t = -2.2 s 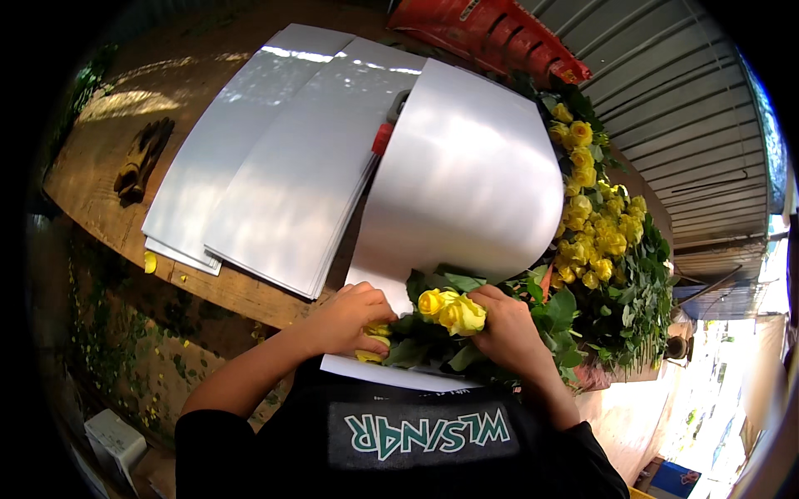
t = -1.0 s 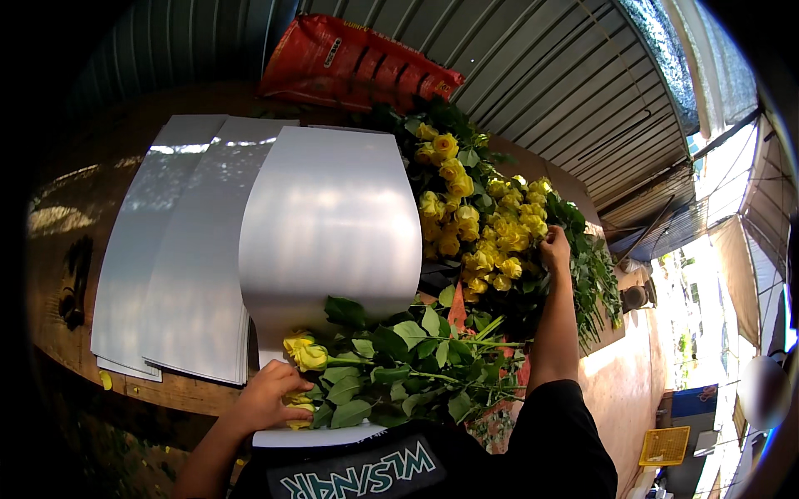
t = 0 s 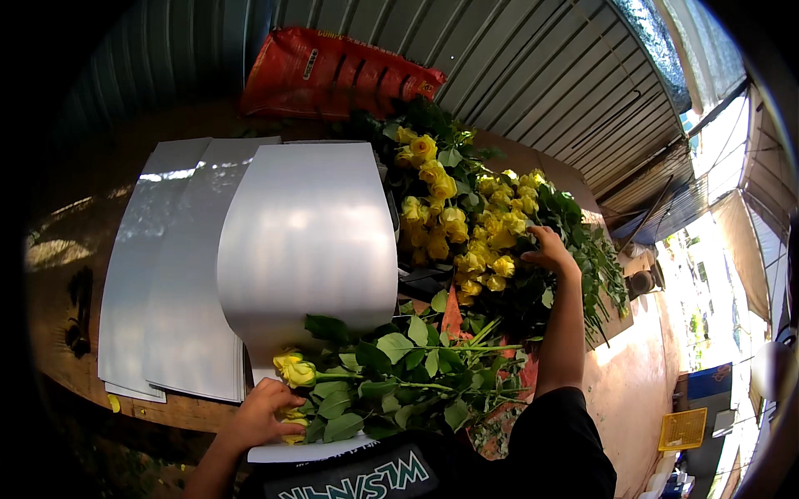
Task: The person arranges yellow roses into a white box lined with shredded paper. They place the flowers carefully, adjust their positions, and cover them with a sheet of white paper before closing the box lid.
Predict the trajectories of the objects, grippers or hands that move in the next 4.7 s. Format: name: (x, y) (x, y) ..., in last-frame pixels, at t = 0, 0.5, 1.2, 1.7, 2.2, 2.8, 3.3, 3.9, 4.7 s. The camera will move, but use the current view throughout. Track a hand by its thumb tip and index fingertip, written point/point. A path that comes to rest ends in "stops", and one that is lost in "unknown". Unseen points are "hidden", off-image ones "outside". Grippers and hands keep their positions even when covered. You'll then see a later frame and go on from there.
yellow rose: (517, 225) (556, 212) (413, 213) hidden hidden hidden hidden hidden hidden
yellow rose: hidden hidden (541, 183) (608, 205) (675, 265) (677, 284) (631, 252) (411, 339) (380, 390)
left hand: (303, 433)/(301, 403) (302, 434)/(300, 405) (299, 436)/(296, 408) (303, 433)/(299, 403) (301, 429)/(297, 397) (307, 427)/(303, 395) (311, 427)/(307, 397) (314, 427)/(312, 397) (318, 427)/(319, 394)
right hand: (528, 254)/(529, 231) (555, 226)/(557, 219) (542, 203)/(543, 191) (606, 209)/(611, 205) (669, 262)/(673, 243) (663, 265)/(665, 248) (618, 241)/(619, 226) (447, 337)/(442, 327) (386, 387)/(370, 382)

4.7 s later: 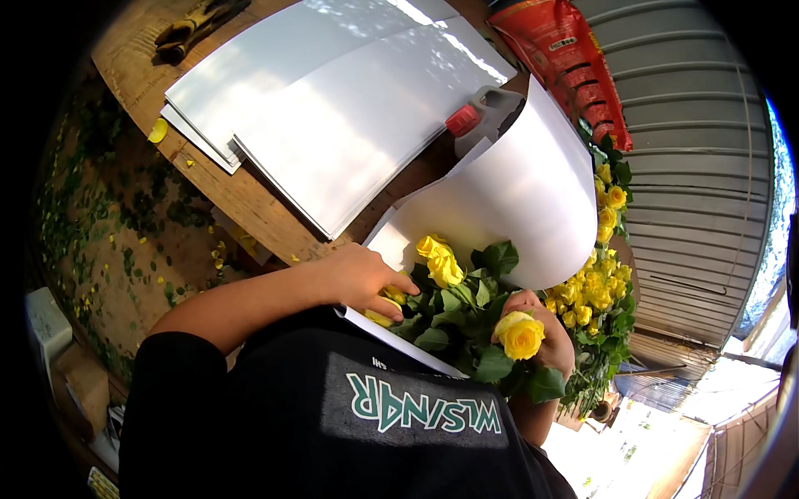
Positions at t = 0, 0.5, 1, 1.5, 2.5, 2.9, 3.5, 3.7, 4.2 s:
pair of yellow roses: (441, 262) (441, 262) (441, 262) (441, 262) (441, 262) (441, 262) (416, 258) stops
yellow rose: (518, 337) (465, 291) (447, 261) (451, 260) (428, 234) (418, 233) (427, 230) stops
left hand: (402, 323)/(416, 293) (398, 323)/(406, 296) (401, 324)/(417, 296) (389, 322)/(412, 275) (380, 322)/(399, 276) (379, 324)/(413, 274) (410, 257)/(424, 259) (401, 249)/(416, 255) (407, 266)/(414, 260)
right hand: (510, 336)/(503, 323) (453, 306)/(464, 295) (431, 288)/(445, 261) (457, 285)/(475, 255) (444, 262)/(447, 262) (438, 259)/(442, 256) (435, 260)/(436, 256) (444, 267)/(447, 261) (420, 294)/(421, 293)

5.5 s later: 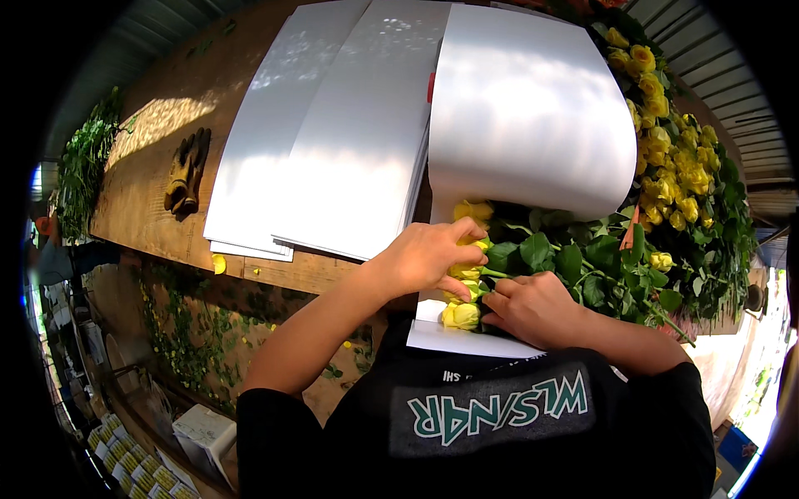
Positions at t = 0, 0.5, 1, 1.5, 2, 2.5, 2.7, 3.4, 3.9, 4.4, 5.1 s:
white corrugated paper sheet: (527, 150) (527, 150) (527, 150) (527, 150) (527, 150) (635, 120) (516, 251) (554, 225) (515, 298) (498, 309) (496, 268)
yellow rose: (660, 261) (660, 261) (660, 261) (660, 261) (660, 261) (660, 261) (660, 261) (660, 261) (660, 261) (660, 261) (681, 246)
left hand: (470, 298)/(481, 260) (471, 299)/(485, 262) (467, 326)/(486, 261) (473, 320)/(493, 249) (470, 322)/(495, 244) (474, 313)/(497, 243) (481, 308)/(490, 256) (428, 275)/(430, 242) (540, 353)/(500, 309) (471, 347)/(469, 330) (463, 345)/(469, 321)
right hand: (495, 323)/(505, 310) (483, 326)/(497, 316) (519, 266)/(516, 253) (519, 225)/(520, 224) (608, 131)/(612, 111) (573, 176)/(532, 144) (505, 236)/(485, 181) (484, 267)/(467, 219) (487, 263)/(463, 217) (485, 387)/(481, 380) (690, 258)/(691, 250)

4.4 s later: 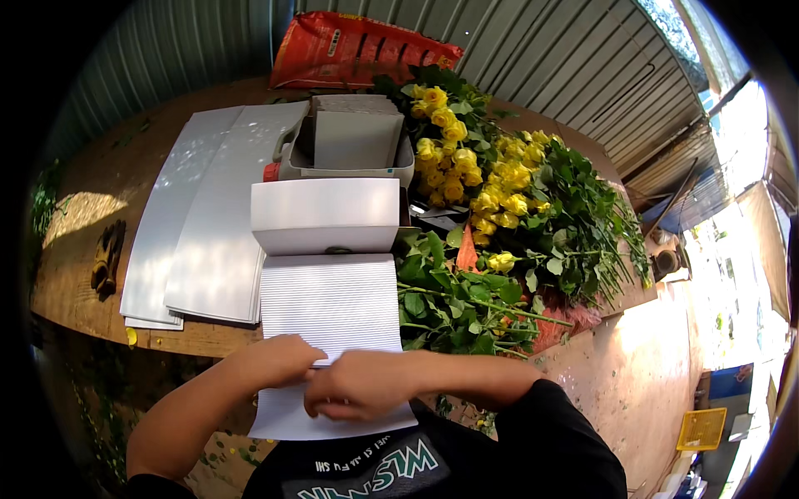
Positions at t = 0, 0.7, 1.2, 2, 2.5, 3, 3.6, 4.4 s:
white corrugated paper sheet: (331, 337) (332, 309) (336, 309) (330, 310) (322, 309) stops
yellow rose: (502, 262) (523, 241) (643, 227) (302, 342) (325, 347) stops
pair of yellow roses: hidden hidden hidden hidden hidden (578, 151) (559, 183) (619, 205)
left hand: (319, 375)/(319, 365) (315, 377)/(320, 359) (321, 378)/(321, 365) (319, 392)/(316, 376) stops
right hand: (325, 398)/(323, 395) (539, 248)/(538, 241) (643, 237)/(648, 234) (332, 346)/(330, 337) (414, 201)/(408, 197) (581, 164)/(584, 161) (562, 201)/(562, 189) (610, 208)/(614, 194)

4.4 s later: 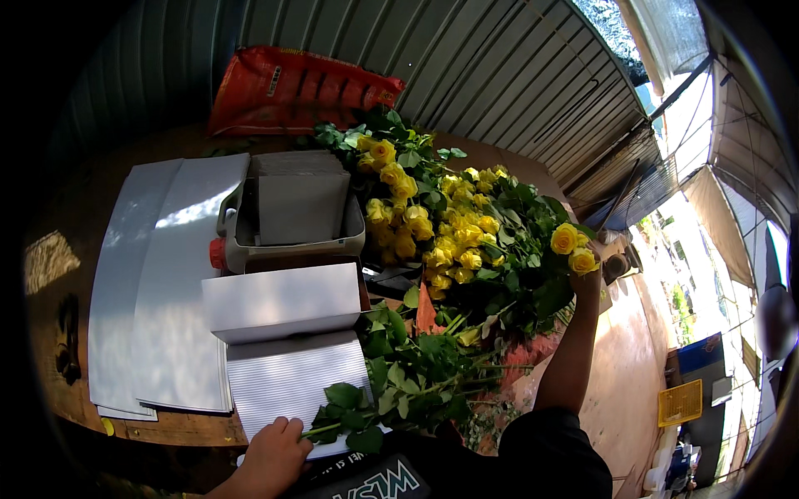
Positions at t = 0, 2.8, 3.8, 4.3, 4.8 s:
pair of yellow roses: (573, 249) (342, 353) (277, 394) (262, 400) (261, 395)
left hand: (306, 470)/(302, 453) (334, 427)/(304, 418) (348, 438)/(302, 414) (301, 428)/(295, 421) (293, 432)/(284, 428)
right hand: (564, 253)/(568, 239) (386, 355)/(369, 337) (315, 403)/(296, 372) (301, 415)/(286, 385) (473, 233)/(466, 221)

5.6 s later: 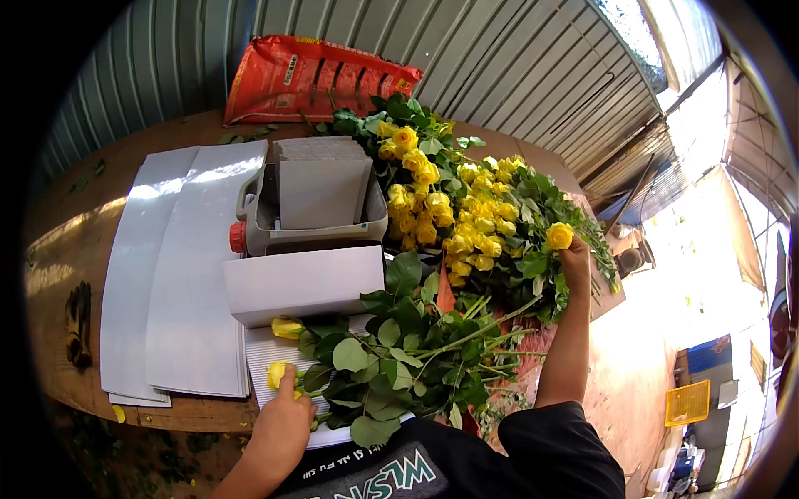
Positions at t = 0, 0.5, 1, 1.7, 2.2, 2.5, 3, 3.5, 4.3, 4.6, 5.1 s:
yellow rose: (558, 238) (702, 194) (397, 173) (397, 173) hidden hidden hidden hidden hidden hidden hidden
yellow rose: hidden hidden (515, 170) (581, 236) (361, 324) (365, 367) (378, 366) (386, 369) (299, 341) (291, 346) (287, 350)
left hand: (312, 412)/(304, 412) (312, 413)/(304, 413) (315, 415)/(306, 413) (315, 411)/(303, 409) (313, 413)/(310, 410) (324, 411)/(319, 396) (322, 415)/(319, 407) (323, 417)/(320, 398) (323, 410)/(317, 396) (315, 397)/(312, 377) (306, 388)/(305, 369)
right hand: (557, 238)/(553, 233) (683, 180)/(675, 170) (525, 193)/(524, 189) (578, 239)/(576, 226) (407, 318)/(398, 305) (370, 364)/(341, 357) (372, 366)/(350, 361) (375, 370)/(353, 362) (322, 349)/(318, 335) (323, 351)/(317, 341) (321, 328)/(329, 323)

